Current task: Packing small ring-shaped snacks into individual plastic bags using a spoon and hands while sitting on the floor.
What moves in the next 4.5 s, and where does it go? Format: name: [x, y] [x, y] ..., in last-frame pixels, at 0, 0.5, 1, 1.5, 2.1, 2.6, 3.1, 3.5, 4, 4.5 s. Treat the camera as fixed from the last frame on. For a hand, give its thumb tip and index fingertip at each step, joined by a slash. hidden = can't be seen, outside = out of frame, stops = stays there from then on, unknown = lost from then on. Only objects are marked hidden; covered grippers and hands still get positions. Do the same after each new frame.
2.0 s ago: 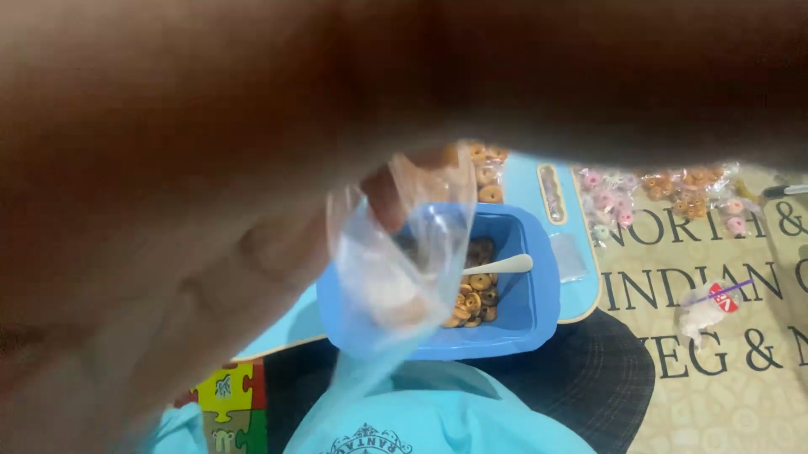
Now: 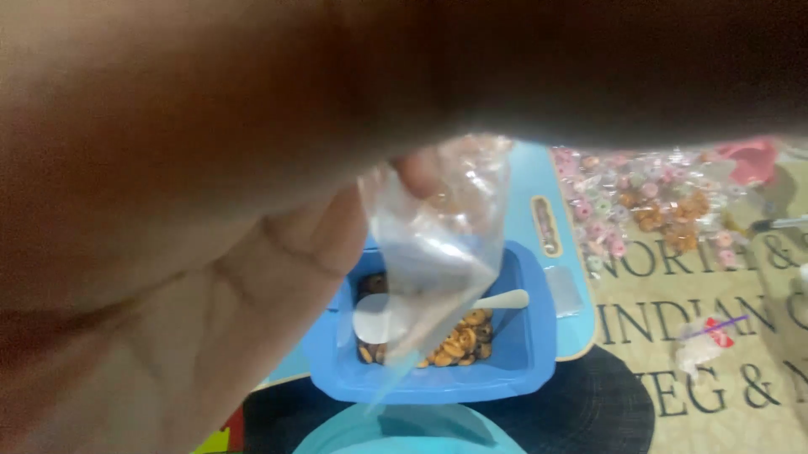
small clear plastic bag: [436, 246] [421, 286] [402, 336] [422, 339] [412, 334] [413, 329] [419, 328] [415, 320] [403, 324] [413, 291]

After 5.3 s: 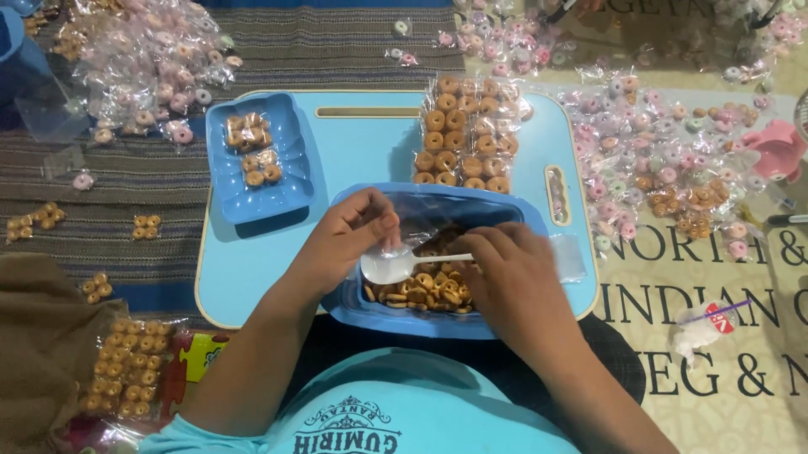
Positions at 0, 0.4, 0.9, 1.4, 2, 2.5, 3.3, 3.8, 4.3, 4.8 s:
white plastic spoon: [442, 259] [434, 287] [458, 255] [465, 250] [455, 260] [443, 255] [442, 268] [440, 270] [482, 283] [625, 285]
golden ring-shaped snack: hidden hidden hidden hidden hidden hidden hidden [364, 269] [377, 285] [484, 229]
left hand: [395, 213]/[397, 225] [389, 214]/[388, 224] [383, 216]/[388, 223] [384, 216]/[387, 222] [386, 219]/[390, 222] [387, 219]/[391, 223] [380, 219]/[385, 223] [383, 221]/[388, 222] [388, 223]/[381, 226] [406, 236]/[406, 236]
right hand: [460, 262]/[453, 244] [468, 329]/[468, 310] [514, 302]/[479, 274] [522, 275]/[501, 263] [514, 279]/[494, 271] [479, 280]/[466, 267] [477, 297]/[469, 290] [477, 282]/[471, 278] [546, 279]/[534, 280] [743, 337]/[723, 317]

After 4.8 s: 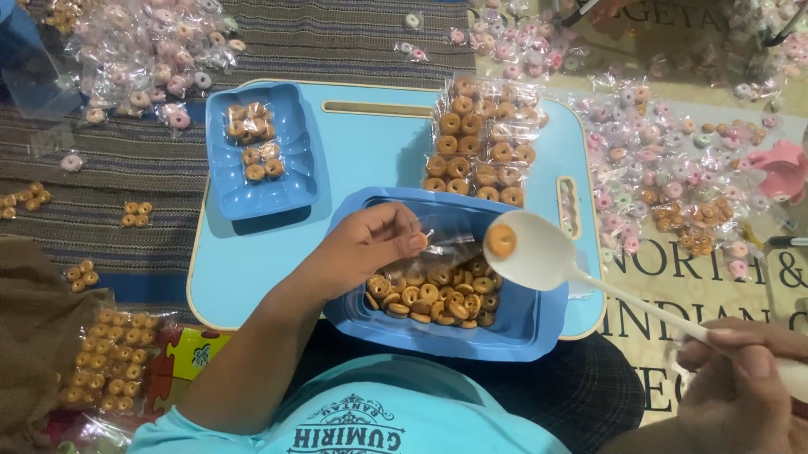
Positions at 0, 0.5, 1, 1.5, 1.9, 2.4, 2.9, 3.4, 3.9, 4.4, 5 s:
small clear plastic bag: [436, 250] [433, 246] [427, 254] [417, 236] [414, 238] [417, 237] [418, 236] [419, 235] [420, 232] [423, 242] [450, 288]
white plastic spoon: [638, 303] [577, 303] [584, 290] [570, 308] [496, 292] [465, 301] [469, 283] [464, 283] [470, 282] [500, 294] [644, 317]
golden ring-shaped snack: [501, 240] [452, 247] [432, 247] [403, 224] [401, 228] [403, 227] [405, 228] [404, 227] [403, 225] [406, 233] [437, 284]
golden ring-shaped snack: hidden hidden hidden hidden hidden hidden hidden [393, 282] [384, 278] [402, 287] [510, 262]
left hand: [420, 243]/[418, 242] [424, 254]/[422, 248] [427, 269]/[434, 244] [407, 235]/[417, 208] [403, 239]/[418, 215] [407, 242]/[419, 217] [408, 242]/[420, 219] [410, 242]/[420, 220] [406, 238]/[418, 218] [410, 250]/[422, 211] [444, 297]/[452, 256]
right hand: [753, 361]/[734, 340] [662, 352]/[643, 335] [678, 351]/[660, 344] [640, 336]/[635, 326] [522, 317]/[529, 311] [492, 329]/[490, 320] [514, 299]/[500, 294] [505, 292]/[492, 292] [523, 281]/[505, 283] [573, 297]/[556, 295] [775, 373]/[742, 356]

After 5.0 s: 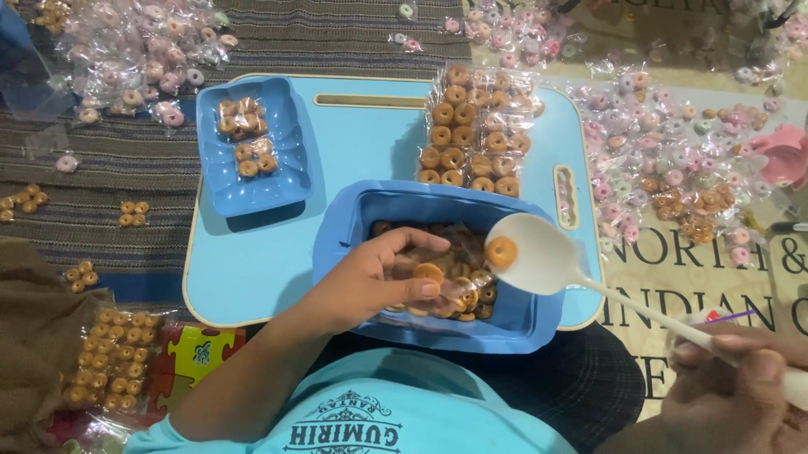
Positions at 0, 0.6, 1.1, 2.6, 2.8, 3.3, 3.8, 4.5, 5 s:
small clear plastic bag: [442, 280] [440, 281] [443, 282] [440, 283] [439, 283] [439, 283] [439, 282] [425, 246] [434, 248]
white plastic spoon: [638, 306] [598, 317] [607, 328] [612, 328] [606, 327] [604, 322] [591, 323] [608, 298] [469, 280]
golden ring-shaped snack: [428, 275] [431, 281] [425, 276] [421, 270] [421, 270] [424, 265] [425, 265] [391, 227] [393, 230]
golden ring-shaped snack: [501, 252] [460, 272] [455, 279] [442, 289] [436, 292] [426, 296] [421, 295] [400, 257] [401, 260]
left hand: [435, 288]/[445, 248] [430, 315]/[446, 253] [431, 300]/[445, 263] [423, 282]/[447, 255] [425, 279]/[449, 262] [424, 279]/[452, 262] [426, 280]/[452, 265] [392, 241]/[416, 217] [392, 242]/[418, 221]
right hand: [767, 360]/[735, 343] [717, 381]/[686, 360] [723, 385]/[691, 366] [747, 381]/[709, 366] [734, 367]/[705, 359] [727, 346]/[696, 341] [701, 343]/[675, 338] [740, 348]/[703, 326] [508, 296]/[492, 289]

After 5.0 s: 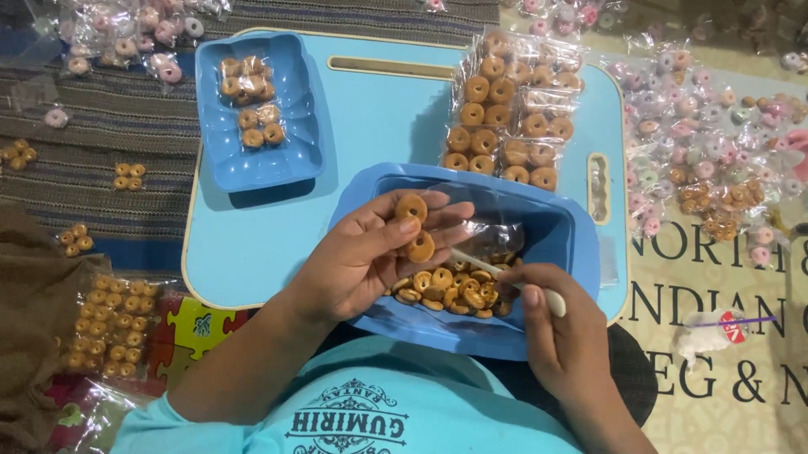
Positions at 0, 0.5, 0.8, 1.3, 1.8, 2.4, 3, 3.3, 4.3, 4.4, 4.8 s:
white plastic spoon: [486, 267] [522, 272] [522, 268] [521, 267] [516, 260] [531, 261] [499, 259] [498, 260] [484, 270] [481, 271] [475, 290]
right hand: [529, 287]/[510, 278] [610, 302]/[566, 297] [594, 297]/[557, 291] [602, 271]/[559, 281] [598, 252]/[562, 262] [616, 254]/[581, 266] [552, 251]/[531, 260] [563, 250]/[536, 259] [537, 261]/[521, 270] [532, 267]/[519, 273] [513, 306]/[511, 309]

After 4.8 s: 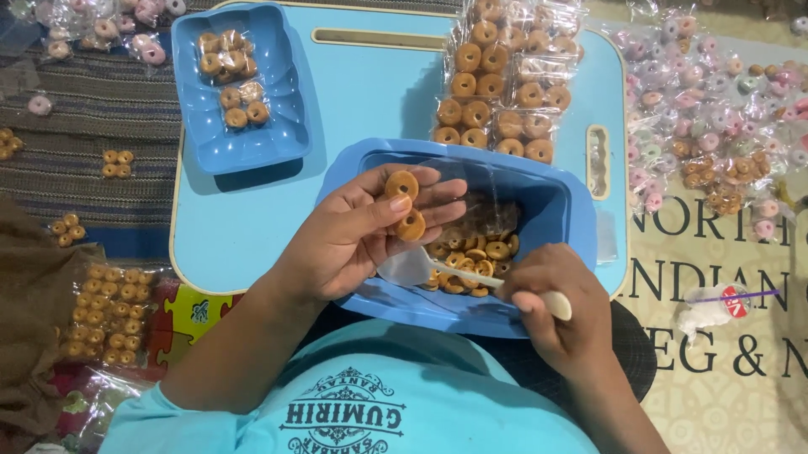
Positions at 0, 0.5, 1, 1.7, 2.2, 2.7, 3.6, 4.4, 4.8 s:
small clear plastic bag: [452, 204] [451, 208] [452, 208] [451, 207] [457, 216] [454, 216] [456, 233] [445, 216] [448, 210]
white plastic spoon: [470, 276] [444, 303] [452, 280] [518, 258] [670, 273] [644, 302] [629, 285] [669, 282] [547, 271]
golden ring-shaped snack: [401, 187] [402, 189] [402, 190] [401, 189] [413, 199] [418, 204] [424, 213] [410, 199] [412, 196]
golden ring-shaped snack: [409, 224] [411, 226] [411, 227] [410, 226] [419, 235] [424, 240] [426, 250] [407, 235] [411, 234]
golden ring-shaped snack: hidden hidden hidden hidden [553, 177] [512, 210] [472, 244] [437, 209] [441, 199]
left hand: [402, 202]/[429, 176] [404, 206]/[430, 181] [401, 206]/[431, 180] [403, 205]/[430, 178] [414, 217]/[442, 191] [421, 221]/[447, 193] [425, 228]/[449, 214] [414, 219]/[432, 191] [415, 217]/[433, 187]
right hand: [509, 291]/[508, 294] [431, 353]/[454, 330] [464, 303]/[474, 296] [575, 288]/[567, 277] [777, 356]/[739, 331] [777, 386]/[724, 350] [790, 412]/[733, 353] [787, 387]/[754, 353] [615, 310]/[598, 296]

